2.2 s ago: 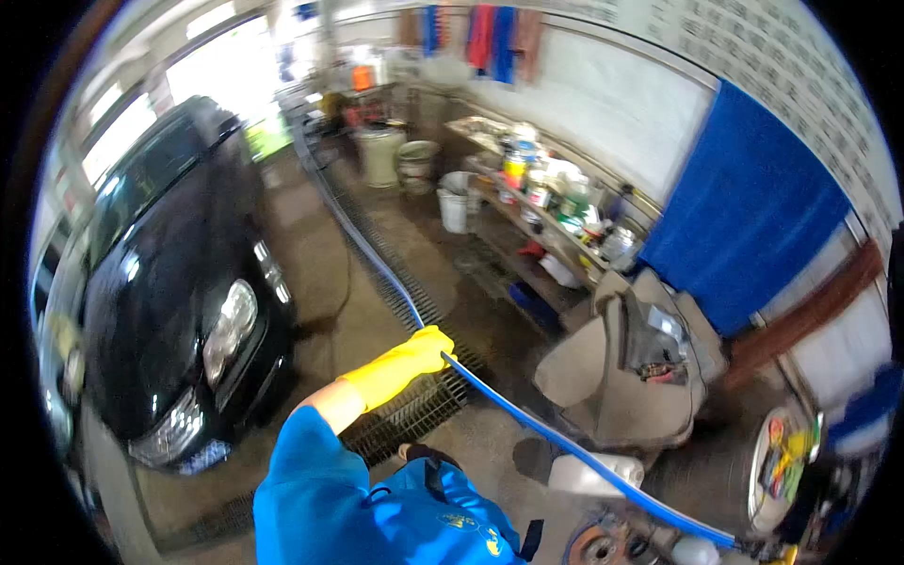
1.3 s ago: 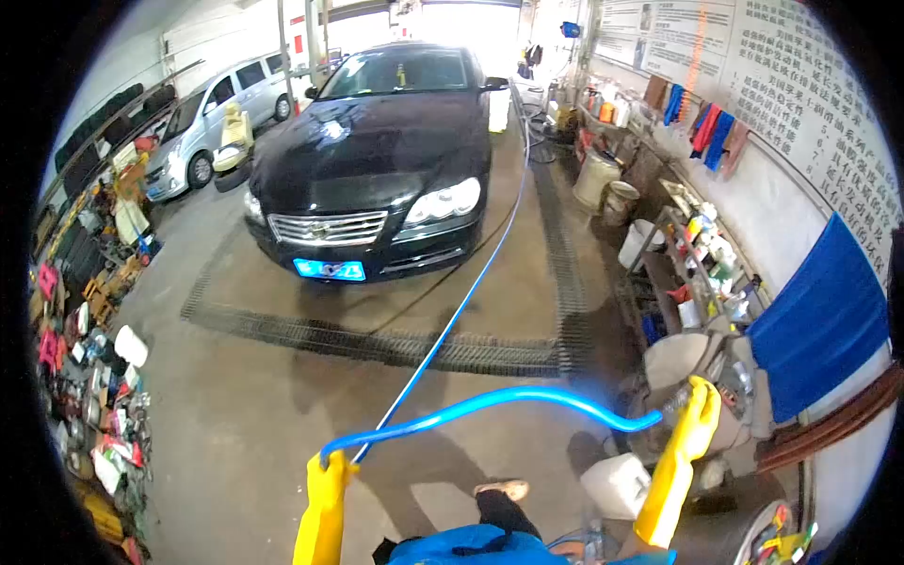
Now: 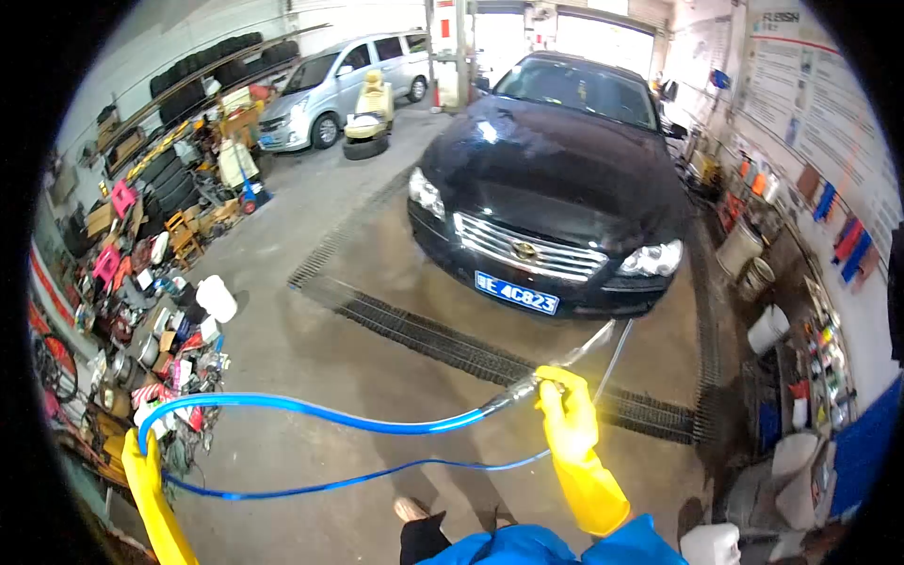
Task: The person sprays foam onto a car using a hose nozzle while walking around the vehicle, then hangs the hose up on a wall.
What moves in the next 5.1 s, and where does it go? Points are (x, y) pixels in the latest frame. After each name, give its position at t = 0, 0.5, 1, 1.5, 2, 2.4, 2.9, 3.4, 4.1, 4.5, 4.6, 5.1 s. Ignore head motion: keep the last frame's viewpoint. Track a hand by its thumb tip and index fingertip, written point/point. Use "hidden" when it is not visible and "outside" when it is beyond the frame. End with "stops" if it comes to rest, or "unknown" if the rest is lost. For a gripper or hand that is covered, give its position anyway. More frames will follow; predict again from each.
metal fan-tip foam nozzle: (558, 367) (360, 226) (361, 155) (333, 112) (340, 126) (346, 138) (345, 141) (362, 152) (407, 148) (431, 135) (443, 137) (435, 142)
blue hose: (290, 404) (227, 247) (283, 167) (315, 165) (315, 144) (322, 156) (330, 156) (341, 168) (357, 185) (374, 200) (382, 209) (359, 188)
left hand: (146, 431)/(144, 434) (161, 271)/(160, 284) (230, 184)/(228, 191) (302, 195)/(306, 192) (322, 148)/(330, 149) (332, 155)/(338, 159) (330, 159)/(334, 165) (342, 167)/(347, 169) (340, 191)/(346, 195) (338, 235)/(342, 237) (338, 248)/(342, 249) (318, 203)/(320, 200)
right hand: (542, 388)/(546, 373) (354, 240)/(359, 227) (353, 165)/(360, 157) (324, 125)/(324, 120) (325, 133)/(327, 131) (338, 139)/(339, 140) (331, 145)/(333, 143) (345, 162)/(355, 169) (395, 156)/(399, 162) (423, 143)/(424, 149) (436, 143)/(436, 149) (428, 148)/(428, 152)

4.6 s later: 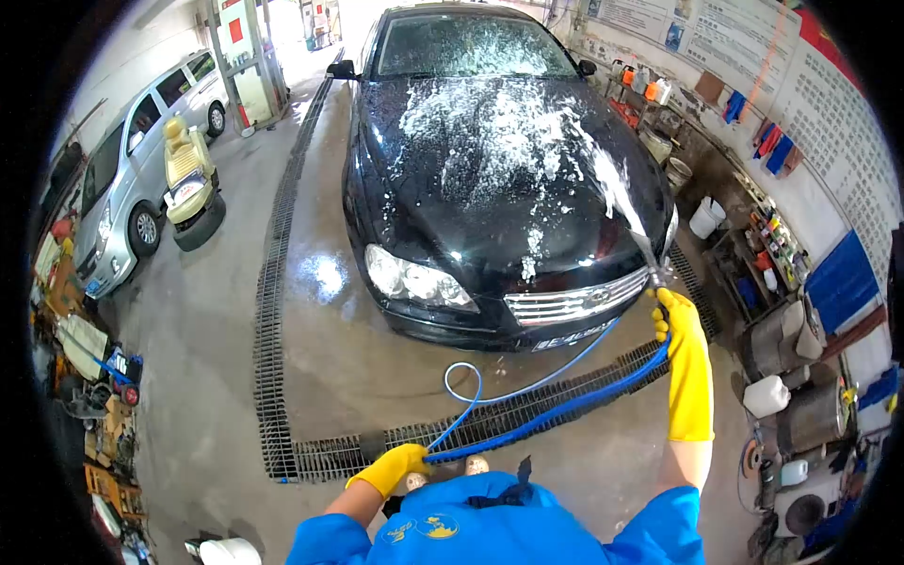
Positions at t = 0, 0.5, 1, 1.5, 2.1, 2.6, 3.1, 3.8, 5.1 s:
metal fan-tip foam nozzle: (653, 267) (576, 254) (334, 185) (325, 151) (306, 59) (333, 20) (374, 8) (347, 4) (337, 18)
blue hose: (551, 415) (434, 396) (222, 301) (226, 219) (254, 136) (283, 89) (323, 69) (332, 43) (323, 56)
left hand: (426, 471)/(421, 463) (295, 422)/(291, 412) (149, 325)/(152, 324) (170, 236)/(170, 235) (218, 179)/(217, 178) (253, 134)/(253, 136) (290, 111)/(292, 113) (309, 94)/(312, 97) (301, 104)/(305, 107)
right hand: (661, 291)/(651, 296) (581, 276)/(573, 280) (333, 205)/(336, 209) (318, 163)/(324, 168) (303, 65)/(309, 69) (330, 24)/(337, 26) (373, 9)/(376, 12) (346, 5)/(350, 7) (335, 17)/(341, 18)

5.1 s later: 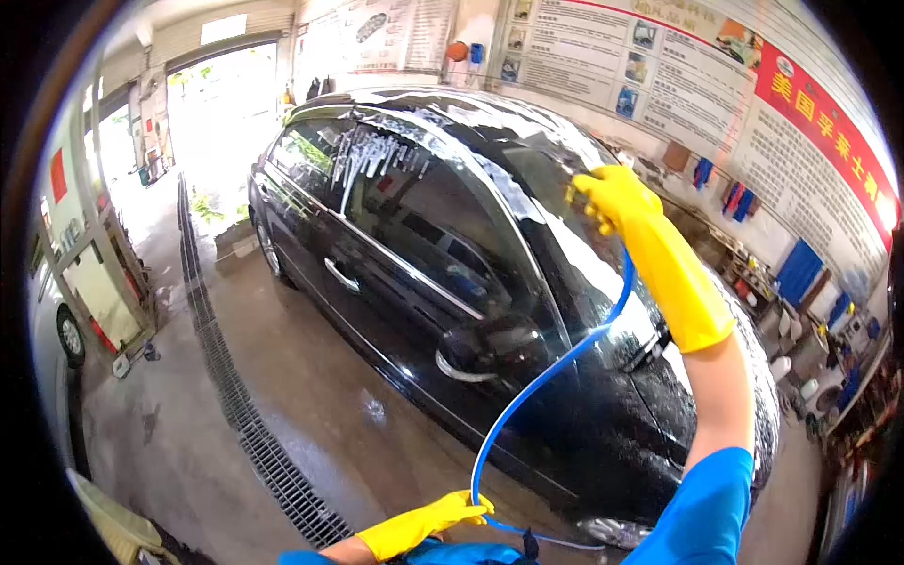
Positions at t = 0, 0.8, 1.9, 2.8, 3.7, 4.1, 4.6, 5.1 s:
metal fan-tip foam nozzle: (554, 178) (683, 427) (502, 527) (285, 421) (302, 424) (439, 529) (442, 519) (316, 407)
blue hose: (551, 373) (536, 539) (393, 556) (297, 512) (299, 488) (379, 534) (378, 532) (295, 483)
left hand: (485, 510)/(490, 506) outside outside (313, 559)/(321, 563) (310, 542)/(316, 547) (344, 559)/(345, 561) (350, 564)/(349, 564) (310, 541)/(316, 544)
right hand: (579, 181)/(585, 186) (691, 455)/(698, 441) outside/(517, 561) (295, 462)/(312, 453) (311, 450)/(326, 442) (433, 554)/(451, 548) (431, 538)/(447, 537) (316, 425)/(328, 427)

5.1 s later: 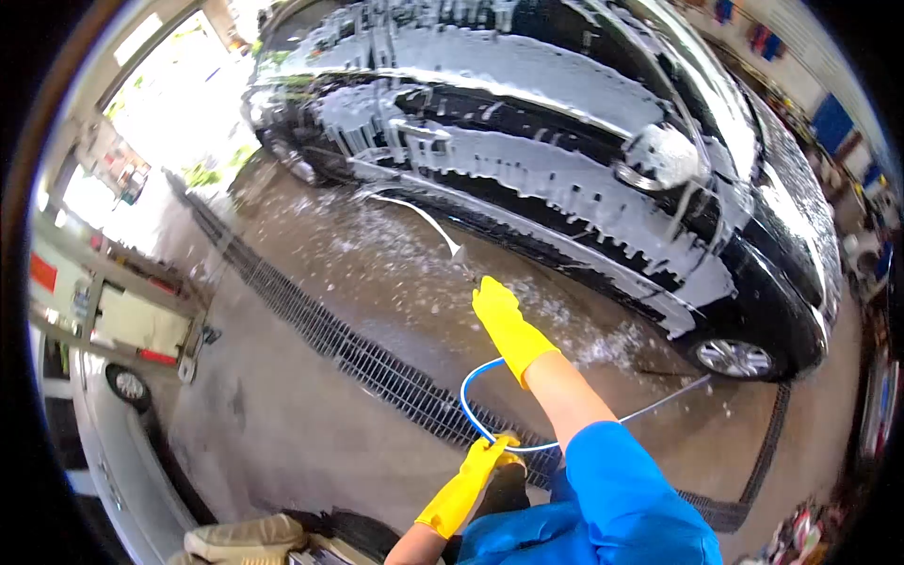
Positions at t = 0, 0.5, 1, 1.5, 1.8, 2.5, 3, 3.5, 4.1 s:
metal fan-tip foam nozzle: (469, 270) (739, 419) (795, 428) (795, 466) (839, 434) (891, 315) hidden (893, 271) (882, 365)
blue hose: (470, 377) (664, 419) (749, 452) (775, 469) (808, 446) (852, 370) (875, 332) (875, 357) (862, 423)
left hand: (507, 441)/(512, 441) (612, 446)/(604, 444) (700, 473)/(690, 471) (751, 478)/(745, 472) (783, 449)/(775, 449) (785, 416)/(780, 413) (830, 409)/(824, 410) (848, 422)/(844, 423) (837, 469)/(833, 473)
right hand: (477, 292)/(489, 290) (725, 433)/(722, 437) (786, 458)/(787, 449) (790, 481)/(785, 480) (833, 446)/(830, 443) (892, 317)/(889, 314) unknown

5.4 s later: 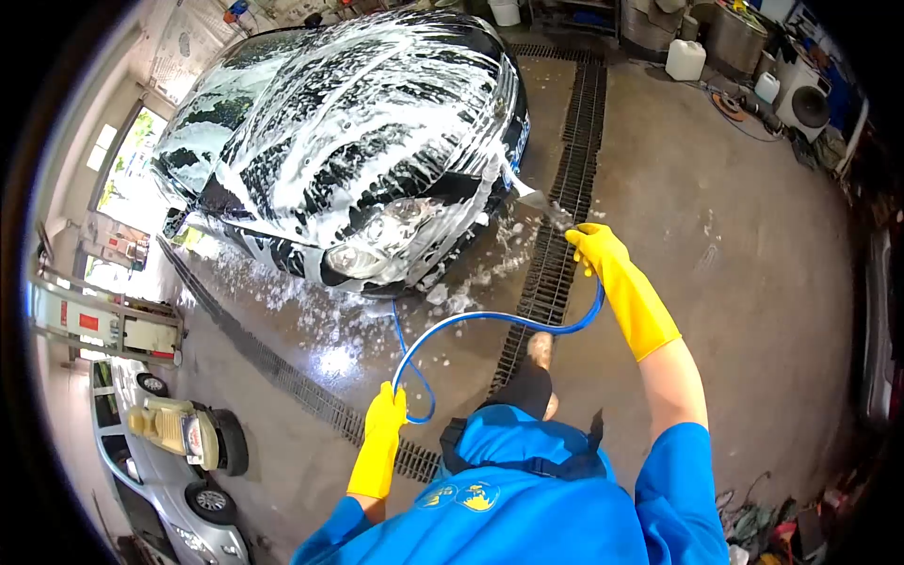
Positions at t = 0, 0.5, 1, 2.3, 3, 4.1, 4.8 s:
metal fan-tip foam nozzle: (551, 212) (576, 107) (616, 68) outside outside outside outside
blue hose: (494, 316) (561, 185) (604, 116) outside outside outside outside
left hand: (399, 390)/(392, 394) (483, 273)/(473, 281) (557, 179)/(547, 189) (577, 14)/(577, 20) outside outside outside
right hand: (567, 236)/(572, 233) (597, 115)/(597, 121) (631, 72)/(631, 79) outside outside outside outside

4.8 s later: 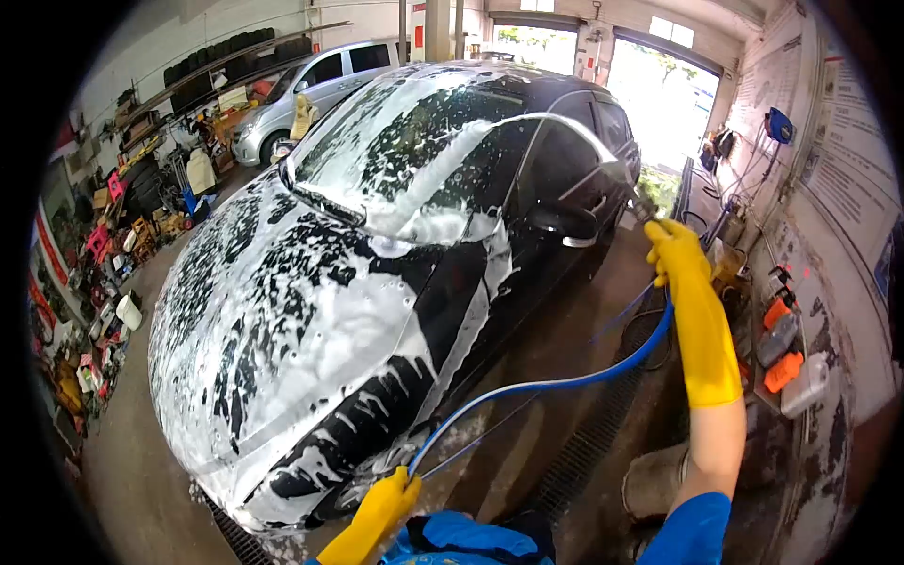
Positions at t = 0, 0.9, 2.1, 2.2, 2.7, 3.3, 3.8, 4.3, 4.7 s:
metal fan-tip foam nozzle: (633, 195) (655, 106) (693, 130) (691, 133) (669, 153) (665, 191) (700, 189) (666, 236) (671, 218)
blue hose: (544, 386) (657, 185) (684, 178) (682, 179) (683, 204) (681, 227) (683, 228) (679, 249) (675, 254)
left hand: (419, 482)/(406, 483) (635, 267)/(625, 273) (688, 216)/(683, 221) (686, 216)/(681, 220) (690, 252)/(688, 259) (687, 268)/(686, 274) (687, 252)/(682, 257) (689, 280)/(687, 287) (690, 275)/(687, 282)
right hand: (648, 226)/(649, 226) (660, 111)/(658, 112) (696, 131)/(697, 135) (695, 136)/(695, 140) (686, 162)/(680, 162) (683, 197)/(675, 197) (706, 195)/(702, 198) (679, 228)/(670, 232) (680, 221)/(676, 225)

